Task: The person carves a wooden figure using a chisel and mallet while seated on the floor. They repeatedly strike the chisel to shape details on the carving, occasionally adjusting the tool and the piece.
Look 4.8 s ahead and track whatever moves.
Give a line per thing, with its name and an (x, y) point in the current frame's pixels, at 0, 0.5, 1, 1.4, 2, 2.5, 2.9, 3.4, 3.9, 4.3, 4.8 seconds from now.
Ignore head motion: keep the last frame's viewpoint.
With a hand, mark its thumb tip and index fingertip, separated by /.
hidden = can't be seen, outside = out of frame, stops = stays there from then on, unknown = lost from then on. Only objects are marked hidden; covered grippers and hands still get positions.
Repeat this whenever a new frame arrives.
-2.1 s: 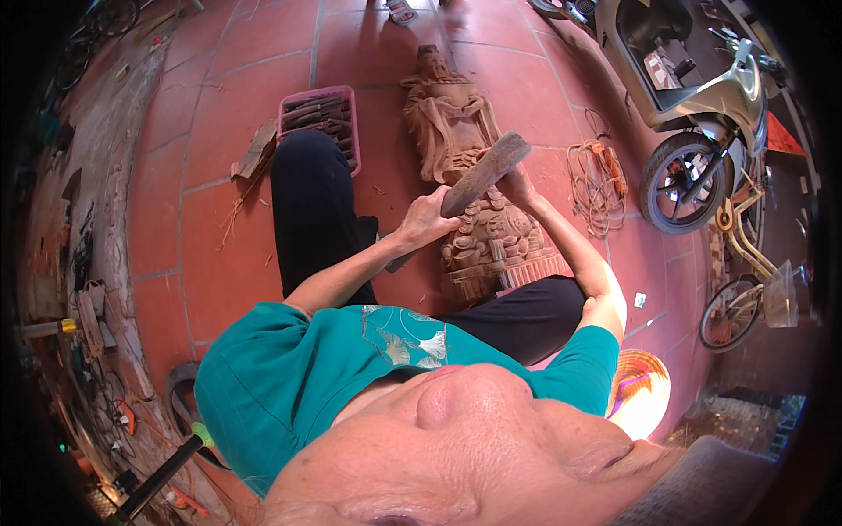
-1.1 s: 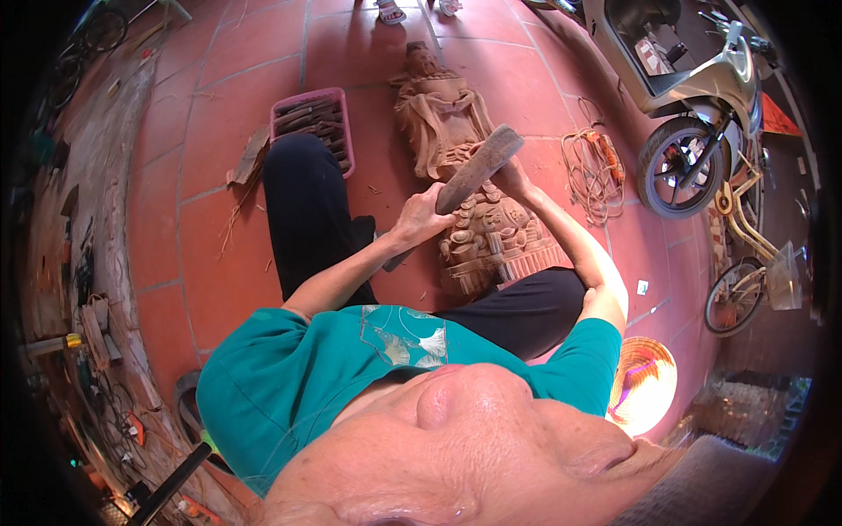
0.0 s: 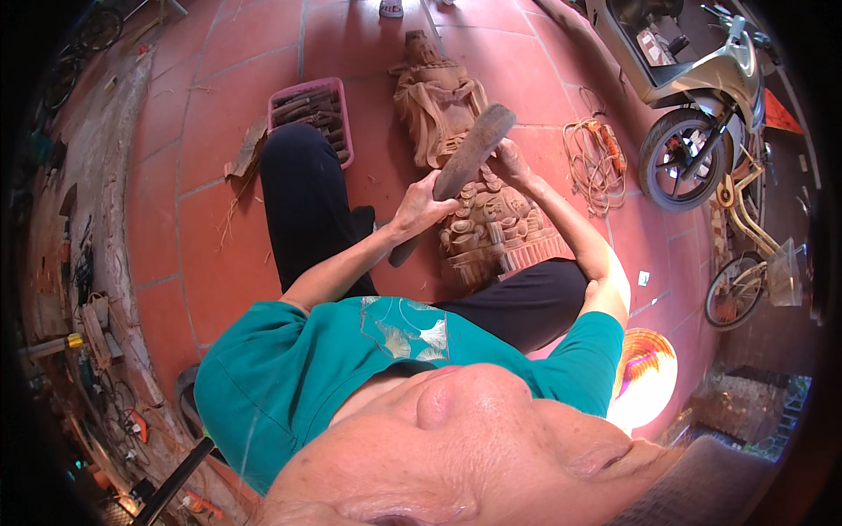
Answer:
long wooden mallet: (454, 178) (452, 174) (439, 164) (437, 164) (440, 168) (446, 171) (438, 167) (447, 171) (455, 181) stops
dark-handled carving chisel: (495, 153) (492, 150) (493, 139) (495, 138) (478, 145) (483, 151) (494, 151) (484, 149) (488, 156) (490, 162) hidden
left hand: (459, 205)/(450, 182) (457, 202)/(449, 174) (453, 187)/(444, 171) (451, 187)/(443, 173) (452, 191)/(439, 175) (454, 197)/(442, 174) (451, 190)/(440, 177) (455, 198)/(442, 174) (460, 205)/(449, 173) (456, 205)/(444, 180) (462, 203)/(451, 172)
right hand: (479, 152)/(475, 142) (477, 154)/(472, 141) (481, 148)/(483, 139) (478, 150)/(483, 140) (466, 155)/(464, 138) (469, 153)/(465, 139) (483, 161)/(481, 152) (476, 160)/(470, 135) (477, 163)/(473, 154) (477, 161)/(473, 152) (474, 168)/(471, 154)

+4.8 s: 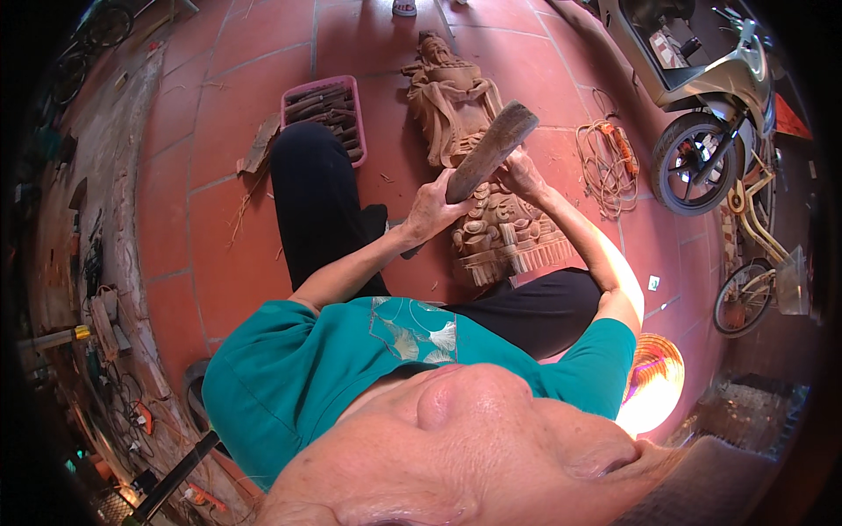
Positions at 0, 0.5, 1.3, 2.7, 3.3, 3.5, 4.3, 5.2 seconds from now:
long wooden mallet: (467, 178) (467, 183) (452, 166) (465, 188) (449, 169) (451, 171) (452, 173) (466, 192)
right hand: (486, 168)/(484, 154) (491, 164)/(487, 160) (498, 170)/(496, 155) (488, 174)/(489, 168) (498, 170)/(500, 161) (505, 166)/(502, 152) (499, 169)/(503, 159) (491, 183)/(487, 177)

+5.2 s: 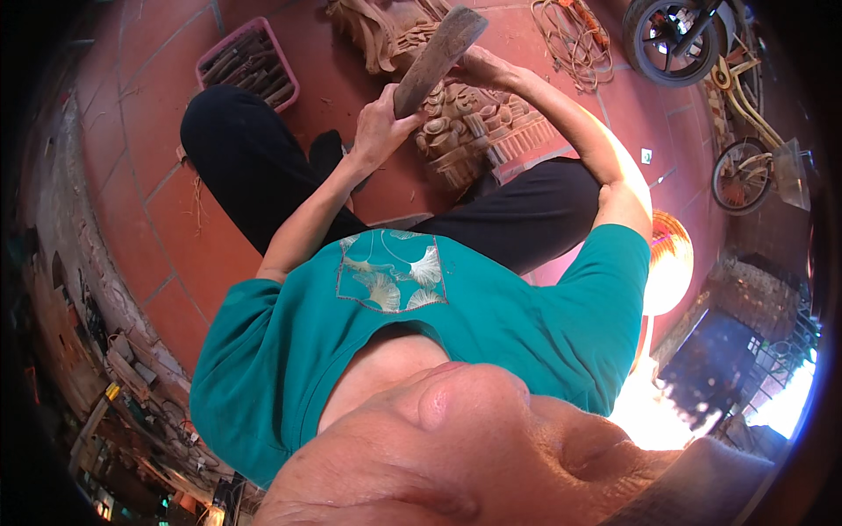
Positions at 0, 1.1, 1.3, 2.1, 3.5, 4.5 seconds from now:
long wooden mallet: (413, 92) (413, 91) (419, 97) (382, 77) (395, 65) (389, 63)
dark-handled carving chisel: hidden hidden hidden (472, 44) (451, 45) (454, 46)
left hand: (424, 111)/(406, 88) (427, 111)/(407, 86) (428, 119)/(413, 93) (410, 91)/(397, 80) (424, 78)/(404, 71) (424, 71)/(407, 67)
right hand: (441, 75)/(435, 70) (451, 76)/(443, 68) (448, 79)/(442, 68) (465, 56)/(458, 46) (440, 56)/(442, 49) (446, 63)/(441, 51)

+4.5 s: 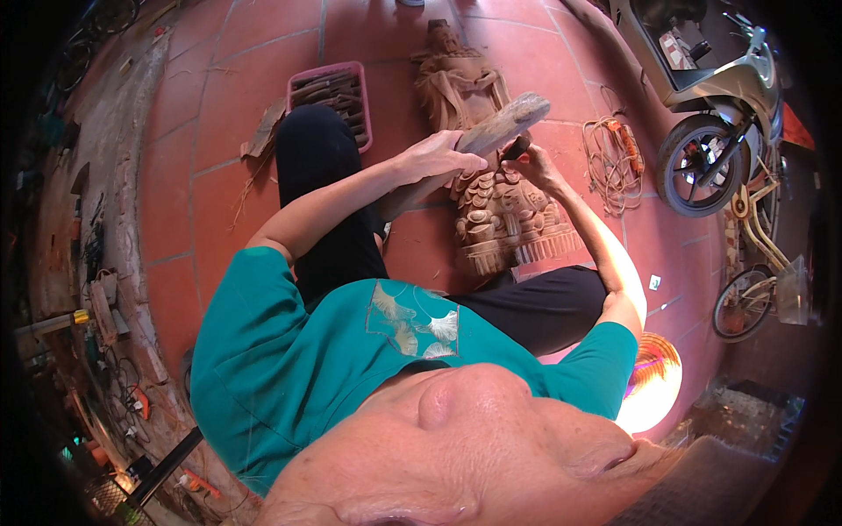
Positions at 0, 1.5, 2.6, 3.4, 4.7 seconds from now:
long wooden mallet: (463, 149) (437, 141) (464, 169) (455, 157) (463, 167)
left hand: (489, 165)/(475, 157) (466, 144)/(455, 144) (477, 187)/(464, 159) (476, 175)/(462, 157) (475, 186)/(467, 156)

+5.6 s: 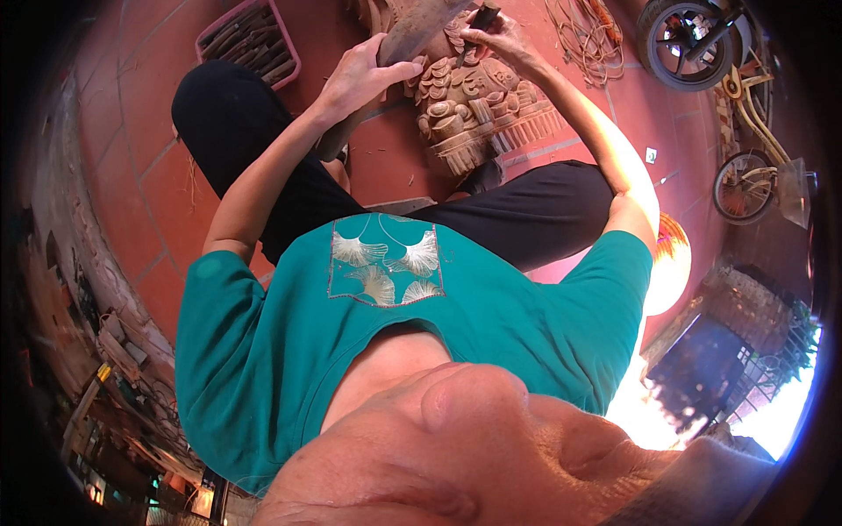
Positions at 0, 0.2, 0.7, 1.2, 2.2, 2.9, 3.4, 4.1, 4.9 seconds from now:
long wooden mallet: (393, 55) (399, 54) (402, 53) (405, 54) (416, 59) stops
dark-handled carving chisel: (479, 24) (479, 30) (467, 33) (459, 36) (469, 46) hidden hidden hidden hidden
left hand: (420, 69)/(403, 54) (425, 68)/(408, 54) (431, 69)/(411, 55) (432, 72)/(407, 54) (444, 75)/(424, 58) (439, 79)/(419, 62) (438, 81)/(420, 64) stops
right hand: (462, 29)/(464, 28) (460, 41)/(462, 37) (451, 43)/(458, 34) (444, 48)/(450, 43) (456, 52)/(456, 44) stops

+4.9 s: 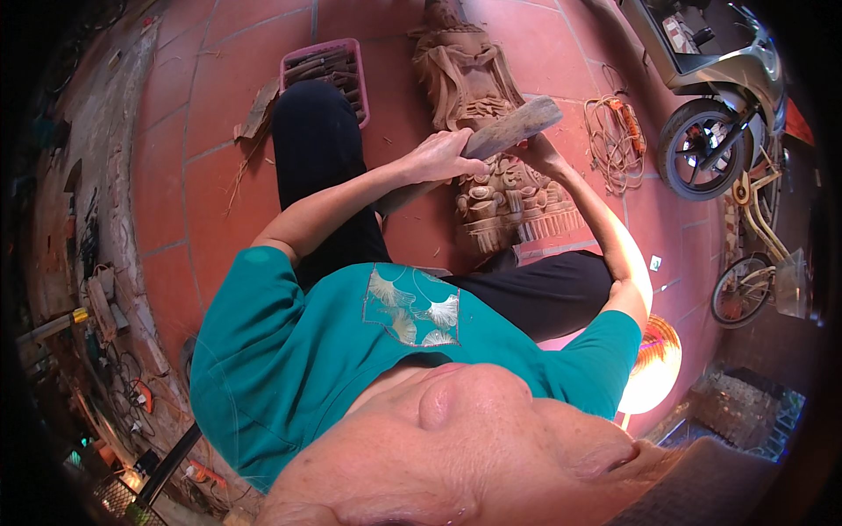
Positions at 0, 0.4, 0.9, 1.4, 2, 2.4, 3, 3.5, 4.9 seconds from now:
long wooden mallet: (474, 147) (472, 149) (472, 148) (472, 149) (474, 149) (463, 126) (464, 132) (471, 143) (471, 142)
dark-handled carving chisel: hidden hidden hidden hidden hidden (532, 132) (522, 130) (508, 138) (517, 138)
left hand: (487, 171)/(470, 150) (486, 171)/(470, 151) (486, 171)/(470, 151) (486, 172)/(471, 151) (491, 174)/(471, 158) (485, 141)/(470, 131) (486, 146)/(468, 139) (488, 159)/(474, 140) (492, 159)/(479, 145)
right hand: (501, 148)/(501, 138) (501, 149)/(501, 138) (501, 149)/(500, 137) (501, 149)/(500, 138) (503, 147)/(501, 134) (517, 139)/(521, 135) (506, 139)/(511, 128) (491, 146)/(497, 133) (508, 148)/(514, 140)

